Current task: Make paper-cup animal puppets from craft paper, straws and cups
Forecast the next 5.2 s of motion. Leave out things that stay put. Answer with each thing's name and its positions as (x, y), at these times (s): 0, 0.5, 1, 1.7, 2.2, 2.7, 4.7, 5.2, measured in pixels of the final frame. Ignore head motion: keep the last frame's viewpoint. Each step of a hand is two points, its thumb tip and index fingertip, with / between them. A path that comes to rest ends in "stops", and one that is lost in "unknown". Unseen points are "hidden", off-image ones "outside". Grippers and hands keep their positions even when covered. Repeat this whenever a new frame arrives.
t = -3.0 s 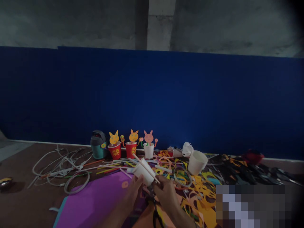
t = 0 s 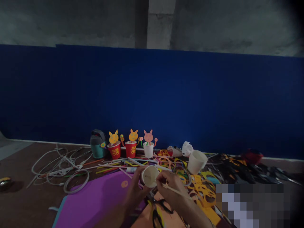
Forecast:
white paper cup: (151, 177) (150, 181) (151, 181) (142, 168) (138, 170) (133, 171) hidden hidden
wooden stick: (170, 188) (169, 190) (171, 194) (186, 173) (163, 168) hidden hidden hidden
left hand: (153, 185)/(150, 169) (154, 188)/(151, 173) (154, 189)/(151, 173) (147, 174)/(142, 166) unknown
right hand: (161, 181)/(158, 185) (157, 181)/(155, 185) (159, 183)/(157, 188) (173, 166)/(172, 169) (176, 178)/(174, 180) unknown

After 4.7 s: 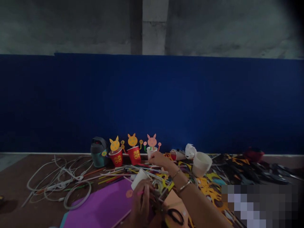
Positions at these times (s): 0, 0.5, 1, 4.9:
white paper cup: hidden hidden (144, 183) (147, 176)
red straw: hidden hidden (153, 192) (142, 180)
right hand: (150, 162)/(150, 165) (158, 179)/(158, 177) (158, 177)/(158, 179) (151, 185)/(151, 188)

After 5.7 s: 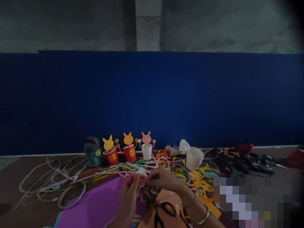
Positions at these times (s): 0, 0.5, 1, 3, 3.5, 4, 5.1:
white paper cup: (141, 174) (142, 172) hidden (95, 185) stops
red straw: (139, 179) (139, 181) (137, 179) (148, 193) (141, 186) (135, 179) (143, 176)
pale blue-white straw: hidden hidden hidden (141, 169) (141, 169) (141, 169) (152, 180)
right hand: (147, 184)/(146, 186) (146, 181)/(145, 184) (143, 178)/(144, 185) (155, 190)/(154, 195) (152, 164)/(151, 165) (165, 163)/(164, 165) (148, 174)/(152, 182)

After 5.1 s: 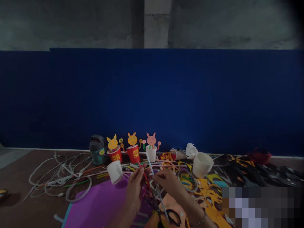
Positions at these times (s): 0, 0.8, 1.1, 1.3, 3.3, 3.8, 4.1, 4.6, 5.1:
red straw: (146, 180) (149, 177) (142, 168) (142, 163) (150, 187) (149, 184) (150, 175) (153, 178) (156, 183)
pale blue-white straw: (156, 185) (155, 196) (144, 179) (145, 178) (150, 196) (150, 196) (151, 190) (153, 193) (155, 192)
orange straw: hidden hidden hidden hidden hidden (180, 174) (169, 183) (154, 191) (154, 192)
left hand: (146, 169)/(145, 165) (150, 171)/(149, 168) (140, 160)/(139, 158) (140, 158)/(141, 156) (153, 173)/(154, 169) (152, 170)/(153, 166) (147, 160)/(153, 164) (150, 163)/(156, 164) (157, 167)/(159, 172)
right hand: (153, 178)/(156, 187) (155, 190)/(160, 197) (149, 194)/(156, 200) (150, 198)/(152, 202) (181, 165)/(180, 163) (180, 165)/(177, 169) (162, 164)/(163, 170) (150, 173)/(150, 181) unknown

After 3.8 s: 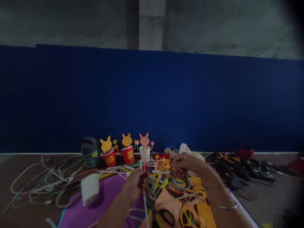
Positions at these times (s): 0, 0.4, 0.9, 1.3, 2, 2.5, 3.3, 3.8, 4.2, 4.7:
red straw: (143, 185) (145, 176) (147, 179) (150, 183) (151, 190) (151, 191) (146, 181) (147, 178) stops
pale blue-white straw: (144, 196) (146, 191) (148, 194) (149, 193) (149, 199) (149, 198) (155, 195) (158, 196) (160, 193) (159, 195)
orange straw: (174, 173) (163, 182) (149, 192) (149, 193) (146, 201) (147, 199) (146, 189) (146, 181) (146, 175) (147, 179)
left hand: (147, 171)/(148, 166) (141, 161)/(148, 164) (145, 164)/(150, 164) (152, 168)/(153, 172) (152, 169)/(153, 175) (153, 170)/(152, 176) (142, 161)/(143, 160) (142, 161)/(144, 159) (144, 162)/(147, 160) (145, 163)/(147, 159)
right hand: (174, 165)/(171, 168) (156, 164)/(157, 170) (144, 173)/(145, 181) unknown

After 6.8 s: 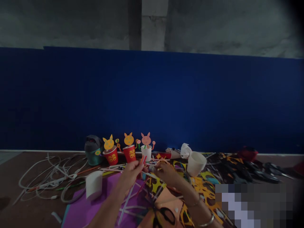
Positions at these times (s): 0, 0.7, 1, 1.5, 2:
red straw: (141, 166) (144, 168) (145, 168) (143, 168) (146, 170)
pale blue-white straw: (130, 193) (143, 164) (145, 164) (143, 164) (121, 186)
orange straw: (142, 166) (145, 169) (146, 169) (144, 170) (145, 173)
left hand: (147, 163)/(147, 167) (150, 169)/(151, 162) (151, 170)/(153, 163) (150, 168)/(151, 161) (145, 171)/(146, 172)

